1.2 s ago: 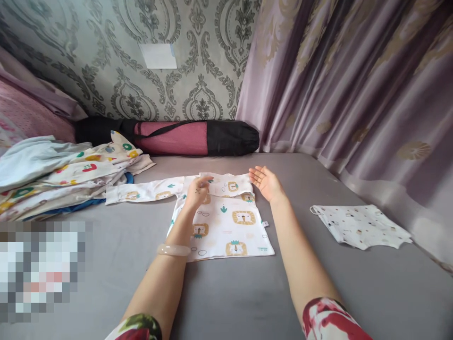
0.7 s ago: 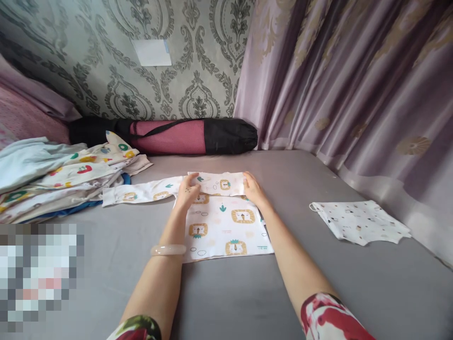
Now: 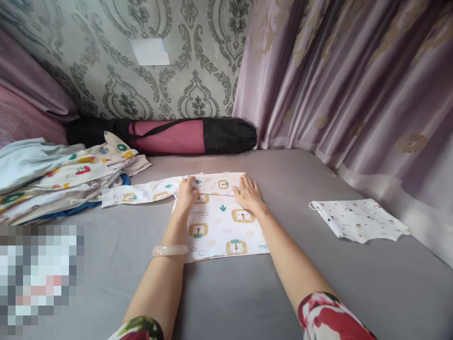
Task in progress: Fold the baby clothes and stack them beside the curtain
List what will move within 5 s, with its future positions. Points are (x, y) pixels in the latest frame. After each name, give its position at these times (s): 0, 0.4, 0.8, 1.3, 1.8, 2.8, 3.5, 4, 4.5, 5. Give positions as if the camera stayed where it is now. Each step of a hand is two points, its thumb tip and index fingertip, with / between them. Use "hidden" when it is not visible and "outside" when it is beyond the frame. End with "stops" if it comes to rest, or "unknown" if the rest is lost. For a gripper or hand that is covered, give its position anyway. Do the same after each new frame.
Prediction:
left hand: (193, 189)/(195, 178) (192, 190)/(195, 178) (197, 187)/(199, 181) (204, 186)/(202, 179) (206, 186)/(198, 179) (174, 180)/(170, 179) (136, 192)/(117, 197) (127, 194)/(113, 199) (123, 193)/(108, 190) (116, 180)/(113, 178)
right hand: (235, 187)/(242, 178) (235, 187)/(242, 178) (234, 186)/(240, 178) (208, 188)/(209, 179) (224, 184)/(233, 175) (228, 181)/(237, 174) (212, 187)/(220, 177) (194, 190)/(197, 180) (187, 191)/(192, 180) (181, 189)/(184, 184)

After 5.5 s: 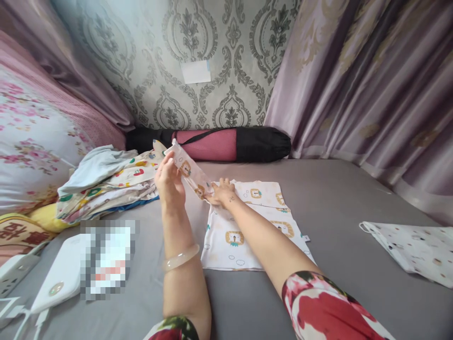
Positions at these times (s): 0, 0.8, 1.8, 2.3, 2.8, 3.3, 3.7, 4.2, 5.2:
left hand: (174, 160)/(174, 153) (261, 179)/(257, 168) unknown
right hand: (203, 196)/(213, 185) (271, 181)/(257, 185) (274, 188)/(272, 183) (262, 189)/(261, 179) (246, 196)/(244, 187) (264, 191)/(269, 184) (266, 190)/(272, 184) (264, 188)/(269, 181) (250, 193)/(250, 184)

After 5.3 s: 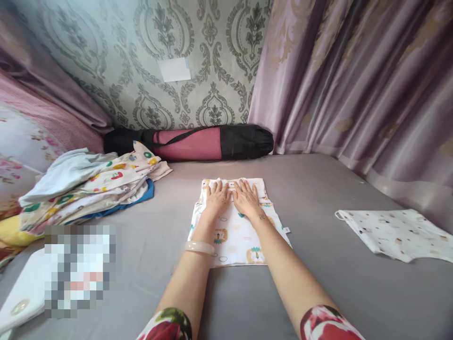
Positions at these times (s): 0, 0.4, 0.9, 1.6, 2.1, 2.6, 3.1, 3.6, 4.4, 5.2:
left hand: (230, 192)/(228, 184) (226, 190)/(226, 182) (220, 193)/(222, 183) (224, 190)/(223, 183) (221, 188)/(216, 182) (207, 187)/(201, 188) (203, 190)/(203, 192) (195, 188)/(196, 188) (219, 186)/(213, 181) (216, 186)/(210, 180)
right hand: (234, 191)/(235, 182) (232, 190)/(232, 181) (225, 193)/(223, 184) (229, 191)/(228, 183) (234, 189)/(236, 181) (237, 187)/(239, 180) (237, 187)/(240, 180) (235, 187)/(237, 180) (227, 192)/(227, 183) (244, 185)/(249, 178)

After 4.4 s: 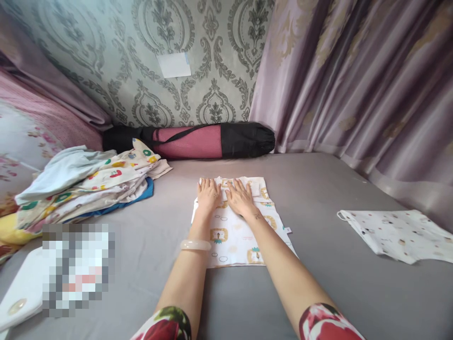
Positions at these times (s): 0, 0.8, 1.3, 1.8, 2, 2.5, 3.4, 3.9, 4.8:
white lion-print baby shirt: (236, 219) (236, 220) (234, 216) (236, 218) (236, 221) (237, 223) (238, 226) (237, 225) (236, 203)
left hand: (219, 185)/(213, 180) (216, 185)/(210, 179) (219, 187)/(212, 181) (198, 219)/(188, 206) (191, 242)/(185, 232) (192, 253)/(192, 240) (185, 264)/(196, 253) (188, 254)/(194, 250) (197, 196)/(201, 199)
right hand: (227, 191)/(228, 182) (244, 184)/(249, 177) (246, 186)/(251, 179) (274, 223)/(275, 206) (286, 243)/(282, 224) (295, 269)/(280, 248) (310, 262)/(294, 257) (304, 253)/(294, 251) (272, 192)/(269, 189)

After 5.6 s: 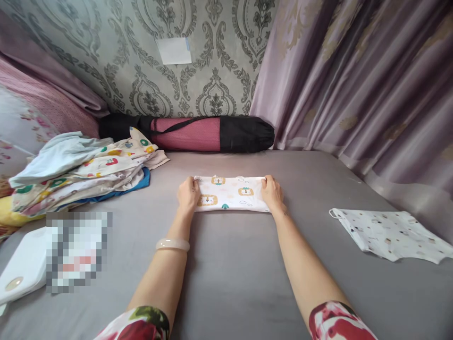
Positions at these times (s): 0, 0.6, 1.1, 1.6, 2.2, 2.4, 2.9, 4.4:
left hand: (196, 180)/(197, 182) (216, 181)/(215, 179) (228, 191)/(228, 182) (223, 190)/(219, 180) (209, 188)/(204, 180) (206, 188)/(202, 180) (212, 187)/(208, 179) (230, 191)/(227, 181)
right hand: (264, 181)/(263, 179) (254, 181)/(250, 175) (232, 192)/(228, 183) (238, 191)/(236, 181) (252, 189)/(258, 180) (252, 189)/(257, 180) (247, 188)/(252, 180) (238, 190)/(240, 179)

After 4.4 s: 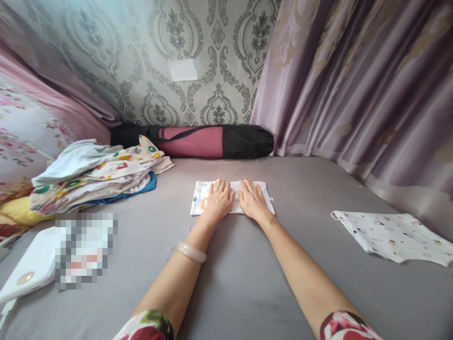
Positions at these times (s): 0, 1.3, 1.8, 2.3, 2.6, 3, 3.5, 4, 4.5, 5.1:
left hand: (233, 193)/(229, 184) (202, 180)/(205, 180) (195, 179)/(199, 179) (192, 179)/(196, 179) (190, 179)/(193, 179) (189, 179)/(192, 179) (185, 179)/(189, 178) (182, 178)/(187, 176) (182, 177)/(186, 174) (189, 178)/(193, 176)
right hand: (240, 192)/(242, 183) (227, 193)/(231, 184) (214, 191)/(220, 182) (214, 191)/(219, 182) (208, 190)/(213, 182) (208, 190)/(213, 182) (197, 191)/(203, 182) (194, 191)/(200, 182) (191, 192)/(192, 183) (252, 239)/(247, 235)

